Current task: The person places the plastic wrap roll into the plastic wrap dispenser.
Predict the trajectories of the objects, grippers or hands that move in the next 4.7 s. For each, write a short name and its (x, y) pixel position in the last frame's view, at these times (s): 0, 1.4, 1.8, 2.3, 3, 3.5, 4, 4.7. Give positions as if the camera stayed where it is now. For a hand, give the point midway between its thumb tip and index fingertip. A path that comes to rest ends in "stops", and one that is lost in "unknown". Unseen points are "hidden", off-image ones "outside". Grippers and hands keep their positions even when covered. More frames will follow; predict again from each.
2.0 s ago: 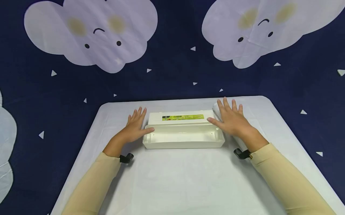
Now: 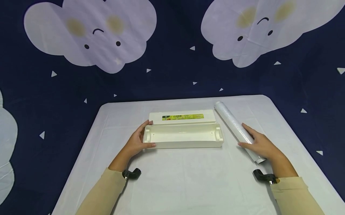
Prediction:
plastic wrap roll: (238, 131) (238, 130) (240, 128) (240, 119) (228, 113) (216, 111) (206, 115) (192, 124)
right hand: (241, 133) (243, 134) (245, 131) (245, 123) (234, 117) (222, 114) (213, 117) (203, 127)

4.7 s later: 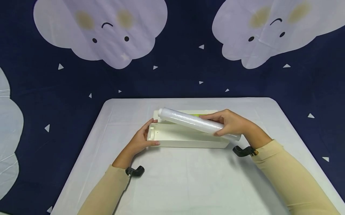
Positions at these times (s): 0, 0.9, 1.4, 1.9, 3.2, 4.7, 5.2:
plastic wrap roll: (199, 124) (194, 133) (192, 134) (191, 134) stops
right hand: (209, 127) (203, 134) (202, 135) (200, 135) stops

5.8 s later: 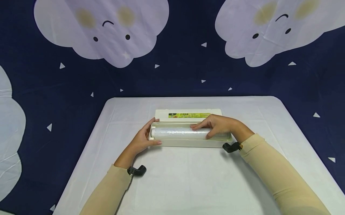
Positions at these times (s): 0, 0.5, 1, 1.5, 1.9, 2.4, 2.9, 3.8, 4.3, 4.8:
right hand: (200, 135) (200, 135) (200, 134) (200, 133) (202, 130) (203, 129) (205, 127) (210, 126) (213, 127) (216, 128)

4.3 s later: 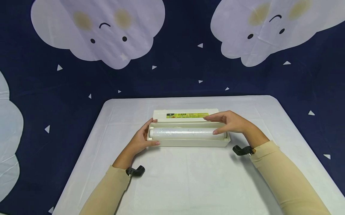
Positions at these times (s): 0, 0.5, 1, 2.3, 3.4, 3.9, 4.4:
left hand: (156, 131) (156, 131) (156, 131) (156, 131) (157, 131) (151, 123) (151, 113)
right hand: (211, 126) (213, 127) (217, 127) (225, 131) (223, 133) stops

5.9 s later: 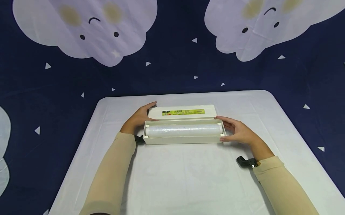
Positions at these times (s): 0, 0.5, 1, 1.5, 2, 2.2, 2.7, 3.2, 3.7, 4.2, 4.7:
white dispenser lid with yellow-green label: (183, 112) (183, 112) (182, 112) (180, 111) (178, 110) (177, 109) (175, 107) (175, 107) (176, 107) (177, 109) (178, 113)
left hand: (159, 111) (160, 113) (159, 113) (157, 113) (154, 112) (153, 111) (151, 110) (149, 108) (148, 108) (148, 110) (149, 113)

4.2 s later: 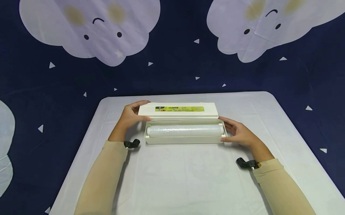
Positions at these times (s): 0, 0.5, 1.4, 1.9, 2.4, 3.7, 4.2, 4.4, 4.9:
white dispenser lid with yellow-green label: (178, 109) (180, 113) (181, 117) (182, 119) (184, 121) (184, 124) (186, 125) stops
left hand: (150, 110) (150, 113) (151, 117) (151, 119) (152, 120) (152, 125) (154, 127) stops
right hand: (221, 129) (221, 130) (221, 128) (221, 124) (218, 122) (217, 124) (218, 126) stops

